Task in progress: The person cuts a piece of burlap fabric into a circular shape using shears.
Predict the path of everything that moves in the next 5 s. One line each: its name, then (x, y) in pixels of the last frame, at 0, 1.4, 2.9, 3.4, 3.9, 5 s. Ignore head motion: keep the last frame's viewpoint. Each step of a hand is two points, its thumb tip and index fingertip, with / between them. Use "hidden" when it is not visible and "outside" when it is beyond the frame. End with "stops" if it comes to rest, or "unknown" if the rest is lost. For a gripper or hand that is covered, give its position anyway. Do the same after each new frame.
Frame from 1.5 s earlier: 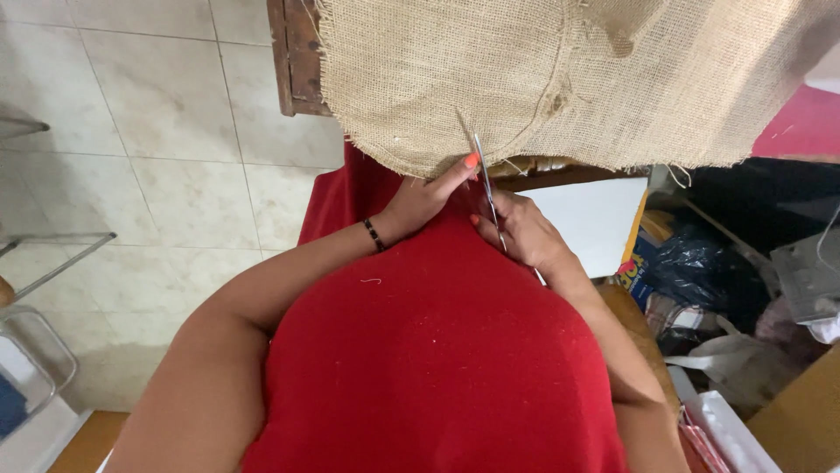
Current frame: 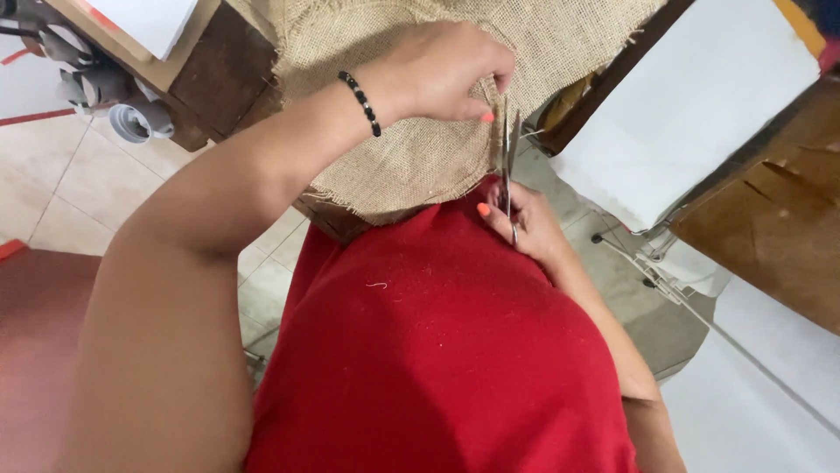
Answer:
metal shears: (507, 177) (502, 180) (500, 164) (503, 157) (500, 163) (503, 150)
round burlap piece: (404, 131) (399, 139) (390, 129) stops
left hand: (487, 122)/(494, 90) (488, 116)/(497, 108) (473, 87)/(464, 77) (466, 86)/(461, 65) (474, 80)/(461, 71) (470, 77)/(462, 67)
right hand: (481, 206)/(498, 213) (470, 226)/(515, 222) (477, 209)/(512, 203) (479, 204)/(522, 194) (473, 208)/(504, 182) (478, 195)/(518, 182)

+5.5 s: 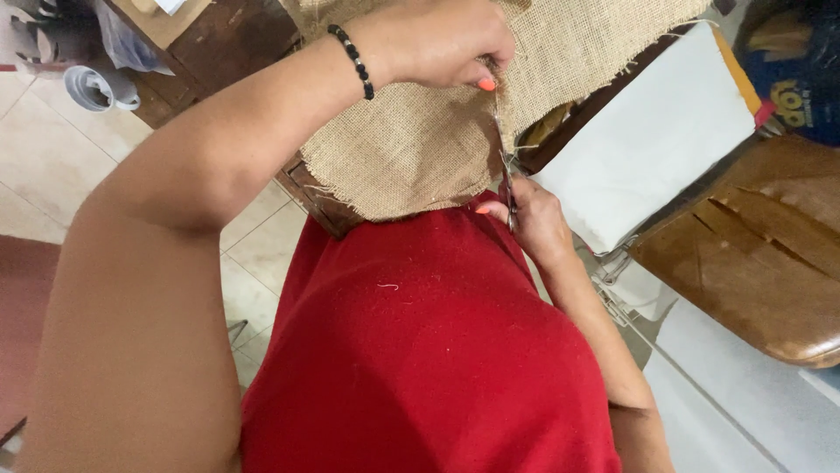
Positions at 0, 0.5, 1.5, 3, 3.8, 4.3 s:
metal shears: (505, 164) (507, 168) (515, 154) (544, 140) (556, 138) (573, 163)
round burlap piece: (402, 125) (405, 126) (409, 123) (407, 120) (417, 125) (437, 132)
left hand: (488, 85)/(475, 81) (488, 95)/(482, 86) (478, 89)/(511, 52) (478, 70)/(473, 57) (488, 79)/(461, 69) (421, 84)/(381, 43)
right hand: (479, 208)/(508, 198) (477, 207)/(515, 189) (487, 203)/(528, 186) (521, 193)/(565, 182) (531, 195)/(577, 169) (548, 213)/(589, 197)

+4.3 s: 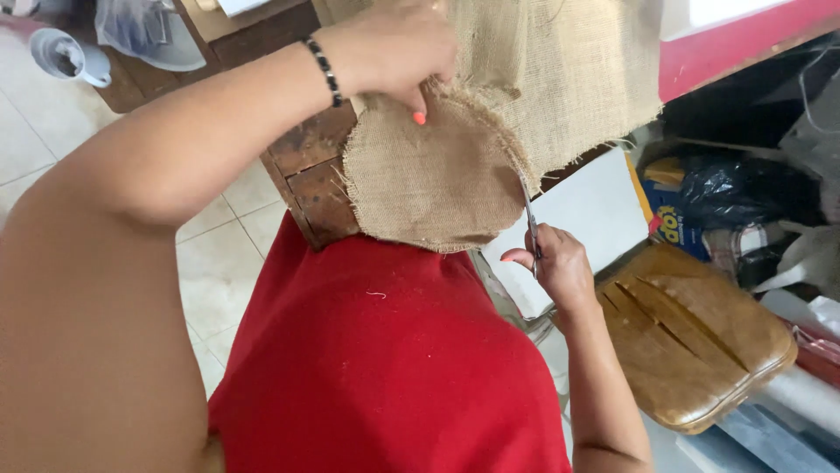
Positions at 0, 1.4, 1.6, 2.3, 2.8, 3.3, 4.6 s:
metal shears: (530, 221) (684, 176) (711, 206) (728, 204) (744, 222) (735, 212) (747, 247)
round burlap piece: (436, 168) outside outside outside outside outside (706, 262)
right hand: (506, 258)/(538, 251) (606, 228)/(631, 208) (645, 276)/(643, 215) (636, 254)/(665, 239) (670, 285)/(686, 243) (647, 261)/(684, 253) (670, 299)/(715, 265)

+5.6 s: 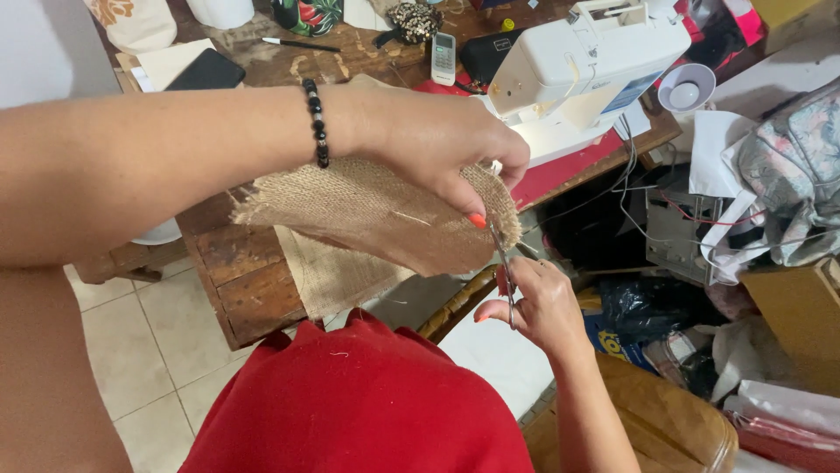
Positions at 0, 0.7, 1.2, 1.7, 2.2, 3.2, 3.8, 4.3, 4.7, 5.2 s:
metal shears: (505, 265) (507, 263) (520, 240) (531, 218) (533, 215) (533, 231) (541, 239) (534, 239) (523, 238) (505, 217)
round burlap piece: (387, 210) (401, 204) (439, 152) (419, 176) (424, 156) (428, 170) (419, 186) (402, 175) (389, 187) (347, 169)
left hand: (477, 223)/(502, 184) (449, 231)/(487, 168) (402, 119)/(414, 114) (463, 97)/(468, 57) (477, 96)/(468, 57) (493, 112)/(486, 82) (487, 139)/(489, 113) (481, 151)/(487, 117) (465, 169)/(465, 137) (435, 126)/(463, 118)
right hand: (479, 317)/(510, 293) (481, 306)/(518, 296) (484, 292)/(505, 284) (483, 272)/(499, 253) (486, 268)/(509, 259) (484, 276)/(506, 268) (492, 292)/(514, 274) (487, 287)/(513, 283) (486, 291)/(506, 272) (474, 269)/(504, 258)

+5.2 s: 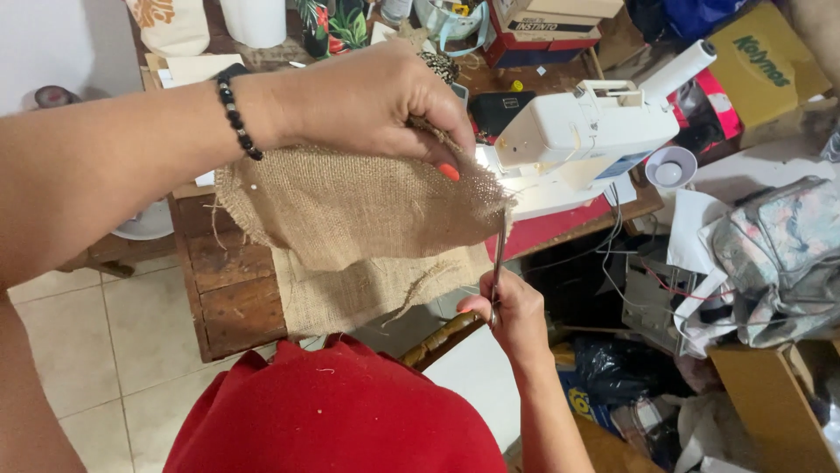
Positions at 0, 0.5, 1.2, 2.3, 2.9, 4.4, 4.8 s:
metal shears: (499, 263) (501, 243) (449, 214) (451, 192) (467, 182) (469, 244) (472, 234)
round burlap piece: (365, 197) (365, 220) (294, 167) (297, 154) (299, 166) (375, 146) (374, 161)
left hand: (453, 172)/(479, 169) (450, 186)/(468, 175) (391, 148)/(407, 129) (390, 139)/(420, 103) (391, 152)/(453, 66) (469, 119)/(460, 107) (494, 107)/(463, 96)
right hand: (463, 309)/(492, 302) (472, 289)/(500, 271) (429, 256)/(445, 221) (432, 240)/(450, 220) (442, 227)/(466, 209) (454, 293)/(441, 247) (443, 279)/(450, 259)

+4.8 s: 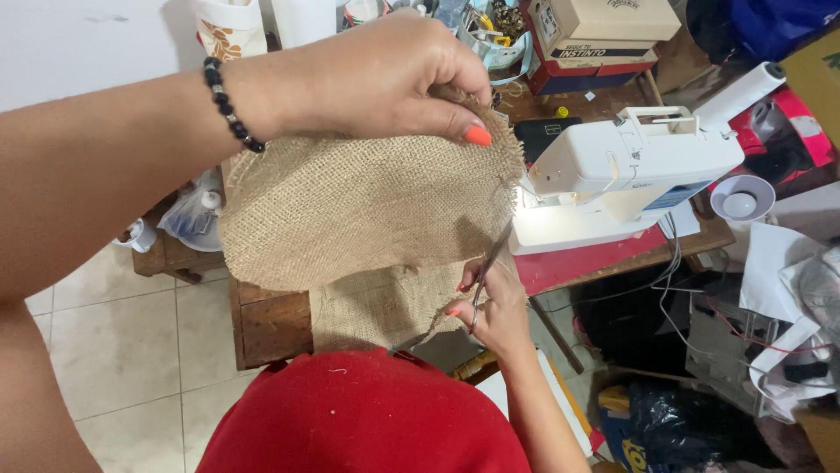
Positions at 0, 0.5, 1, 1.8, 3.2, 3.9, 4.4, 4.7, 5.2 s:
metal shears: (487, 265) (501, 254) (508, 251) (519, 233) (533, 235) stops
round burlap piece: (370, 194) (375, 168) (373, 165) (372, 141) (359, 184) (351, 192) (354, 200) (353, 195) (365, 211)
left hand: (488, 143)/(459, 132) (485, 118)/(469, 115) (494, 128)/(466, 123) (485, 91)/(489, 98) (498, 152)/(480, 141) (501, 161)/(477, 144) (496, 170)/(481, 155) (494, 174)/(476, 156) (502, 199)/(502, 184)
right hand: (452, 311)/(466, 289) (461, 297)/(482, 291) (469, 302)/(483, 276) (481, 286)/(491, 256) (487, 286)/(515, 264) (483, 295)/(511, 268) (487, 286)/(523, 272) (485, 288)/(519, 273) (489, 286)/(521, 229)

